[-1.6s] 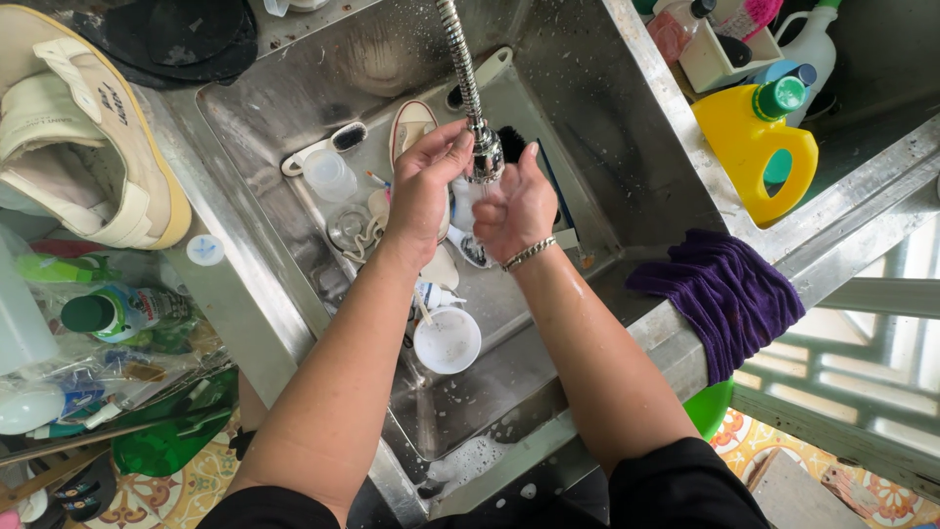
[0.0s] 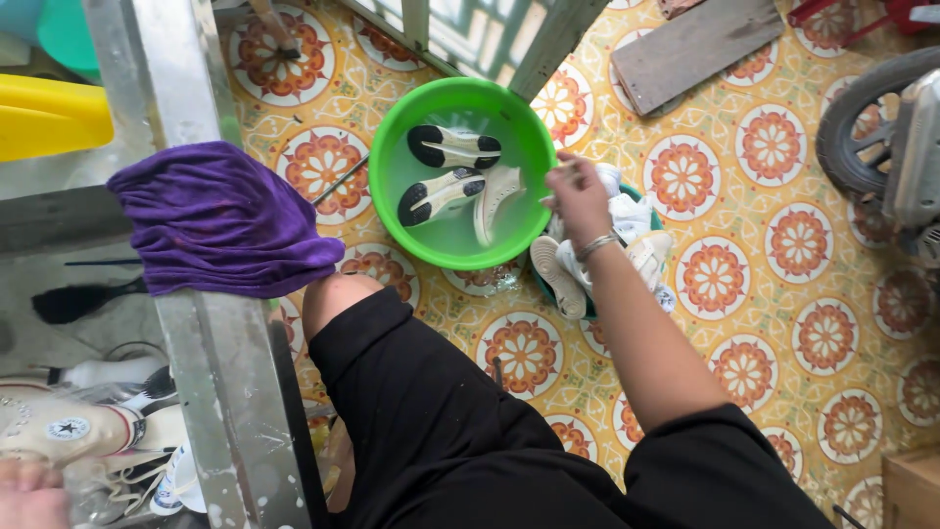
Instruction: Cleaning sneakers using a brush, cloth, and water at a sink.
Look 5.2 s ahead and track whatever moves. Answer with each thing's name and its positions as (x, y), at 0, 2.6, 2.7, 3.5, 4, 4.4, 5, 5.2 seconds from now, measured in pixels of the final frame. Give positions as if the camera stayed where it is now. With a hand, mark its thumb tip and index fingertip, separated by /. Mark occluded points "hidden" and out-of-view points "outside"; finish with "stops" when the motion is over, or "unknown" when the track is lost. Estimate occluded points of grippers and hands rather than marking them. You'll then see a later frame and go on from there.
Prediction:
cream Converse high-top sneaker: (496, 201) (477, 92) (473, 93) outside (18, 142) (21, 133) (10, 67) (16, 74)
left hand: outside (305, 248)/(173, 236) (289, 246)/(155, 236) outside/(30, 193) outside outside outside/(36, 134) outside/(46, 138)
right hand: (549, 177)/(558, 155) (494, 91)/(477, 95) (489, 91)/(473, 95) (76, 136)/outside (93, 155)/outside (58, 78)/(33, 14) outside outside

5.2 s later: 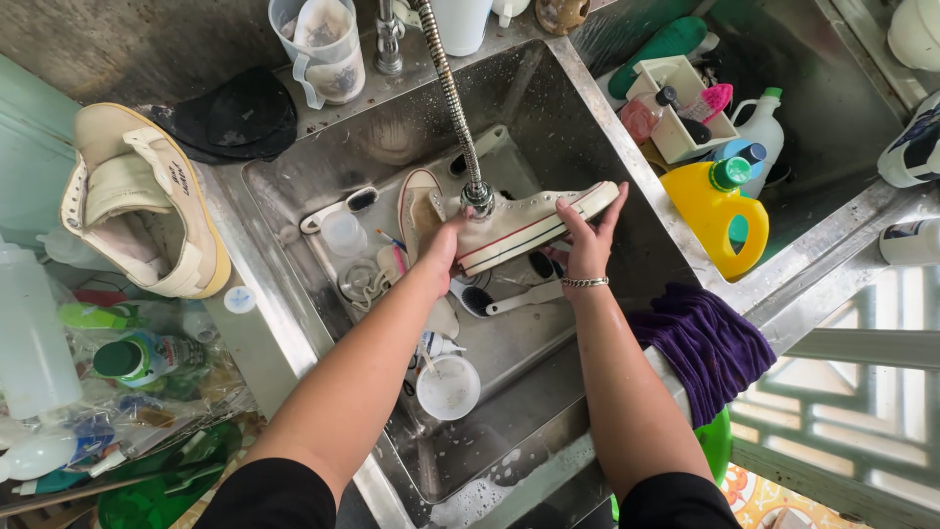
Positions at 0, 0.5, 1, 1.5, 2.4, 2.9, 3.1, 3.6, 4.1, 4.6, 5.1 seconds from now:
cream Converse high-top sneaker: (529, 225) (467, 251) (493, 256) (485, 240) (584, 330) (877, 451) outside (635, 497) (630, 456) hidden hidden
cream Converse high-top sneaker: (421, 215) (421, 215) (421, 215) (421, 215) (421, 215) (421, 215) (421, 215) (421, 215) (415, 231) (418, 251) (427, 303)
left hand: (470, 209)/(472, 223) (445, 250)/(453, 246) (509, 321)/(510, 278) (440, 274)/(435, 273) (511, 256)/(520, 235) (493, 292)/(489, 262) (467, 286)/(461, 263) (417, 277)/(408, 264) (444, 289)/(430, 272) (417, 276)/(403, 254) (420, 344)/(416, 303)
right hand: (562, 207)/(628, 187) (498, 224)/(496, 208) (496, 235)/(492, 247) (507, 200)/(486, 206) (734, 395)/(638, 292) outside outside (655, 491)/(643, 487) (745, 461)/(757, 458) (516, 339)/(519, 313) (446, 271)/(419, 290)

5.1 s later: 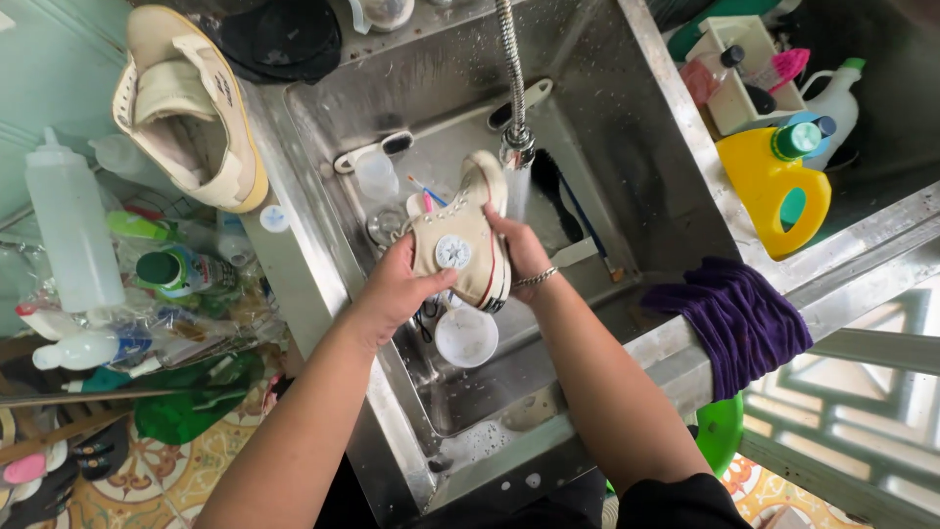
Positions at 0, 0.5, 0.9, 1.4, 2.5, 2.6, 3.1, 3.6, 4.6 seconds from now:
cream Converse high-top sneaker: (463, 238) (491, 210) (566, 176) (618, 161) (553, 241) (546, 245) (455, 243) (422, 310) (396, 349)
left hand: (455, 270)/(455, 232) (454, 230)/(459, 212) (456, 156)/(449, 137) (485, 25)/outside (549, 356)/(506, 239) (541, 368)/(501, 256) (473, 355)/(426, 321) (481, 416)/(393, 322) (396, 414)/(408, 378)
right hand: (486, 207)/(456, 225) (526, 187)/(517, 178) (588, 163)/(611, 152) (663, 170)/(657, 138) (627, 216)/(520, 168) (582, 231)/(496, 186) (490, 215)/(459, 211) (441, 287)/(431, 282) (419, 275)/(421, 259)

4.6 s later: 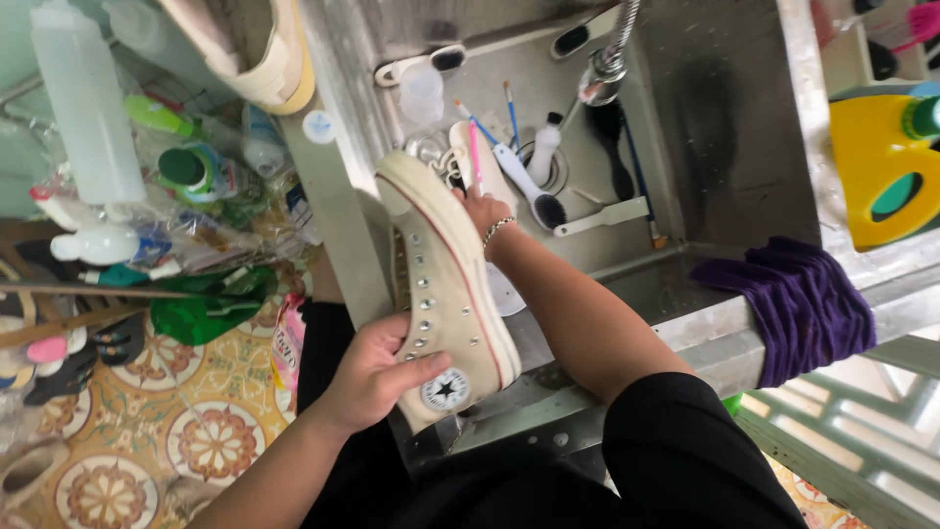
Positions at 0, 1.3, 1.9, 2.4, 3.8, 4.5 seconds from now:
cream Converse high-top sneaker: (445, 294) (452, 287) (450, 286) (457, 298) (443, 317) (474, 344)
white cleaner squeeze bottle with blue label: hidden (577, 243) (563, 209) (533, 160) (479, 91) (479, 91)
white scrub brush: (604, 217) (604, 217) (604, 217) (604, 217) (519, 280) (643, 323)
left hand: (440, 363)/(454, 327) (436, 356)/(456, 299) (434, 359)/(455, 301) (438, 357)/(459, 305) (416, 352)/(435, 331) (478, 408)/(475, 345)
right hand: (455, 218)/(459, 200) (588, 260)/(573, 206) (594, 185)/(551, 190) (542, 133)/(525, 158) (542, 284)/(543, 276) (640, 375)/(640, 312)

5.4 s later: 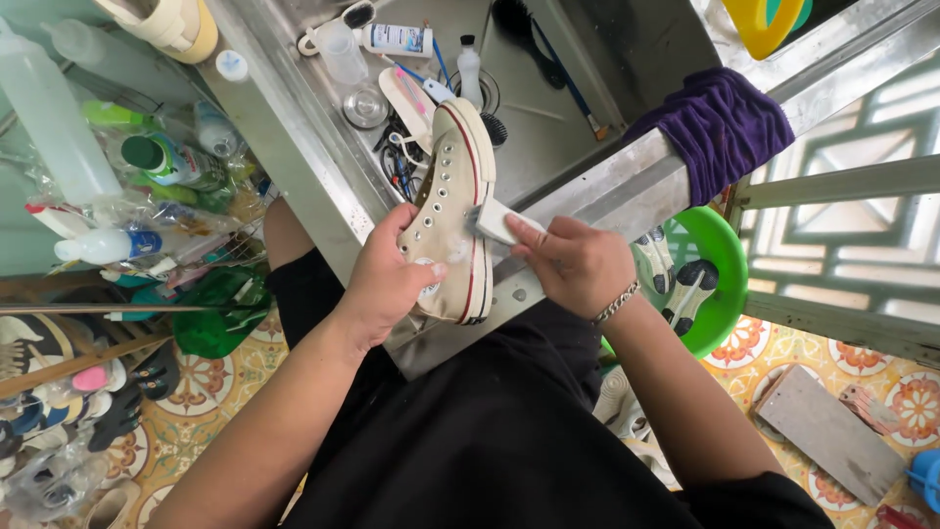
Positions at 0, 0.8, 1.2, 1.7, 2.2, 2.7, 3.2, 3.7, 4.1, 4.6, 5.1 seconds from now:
white scrub brush: (501, 223) (513, 220) (497, 261) (495, 255) (499, 247) (500, 245) (486, 259) (478, 280) (519, 229) (507, 243) (473, 287)
left hand: (443, 268)/(443, 217) (446, 262)/(451, 220) (442, 266)/(457, 220) (430, 259)/(449, 214) (427, 259)/(442, 213) (423, 260)/(437, 220) (423, 262)/(436, 225) (425, 264)/(435, 231) (425, 267)/(435, 237) stops
right hand: (508, 265)/(496, 233) (517, 266)/(503, 237) (513, 280)/(500, 250) (508, 280)/(497, 249) (513, 276)/(502, 245) (516, 273)/(499, 247) (514, 274)/(496, 245) (514, 280)/(493, 257) (521, 272)/(500, 244) (530, 267)/(503, 252) (516, 286)/(493, 263)

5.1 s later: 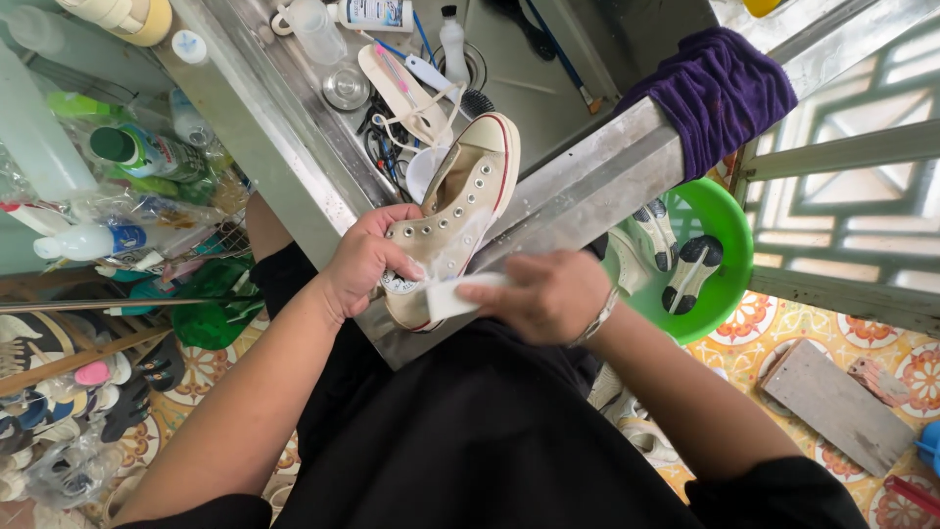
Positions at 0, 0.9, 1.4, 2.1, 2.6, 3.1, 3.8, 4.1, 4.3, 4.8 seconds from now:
cream Converse high-top sneaker: (451, 220) (450, 227) (488, 147) (529, 86) stops
cream Saint Laurent sneaker with tan sole: (117, 19) (117, 19) (117, 19) outside outside (257, 100) (457, 213) (459, 207) stops
white scrub brush: (457, 295) (493, 238) (565, 121) (441, 192) (475, 175) (533, 145) (486, 238) (491, 233) (468, 266) (471, 268)
left hand: (417, 268)/(425, 240) (420, 277)/(426, 245) (480, 141)/(476, 100) outside outside (268, 184)/(214, 88) (461, 286)/(451, 222) (462, 284)/(461, 240) (463, 283)/(465, 250) (464, 286)/(466, 251)
right hand: (507, 285)/(482, 263) (513, 271)/(487, 251) (556, 166)/(566, 126) (468, 202)/(464, 200) (462, 206)/(453, 203) (548, 197)/(532, 136) (510, 262)/(492, 230) (507, 262)/(489, 232) (508, 269)/(488, 238) (511, 272)/(493, 243)

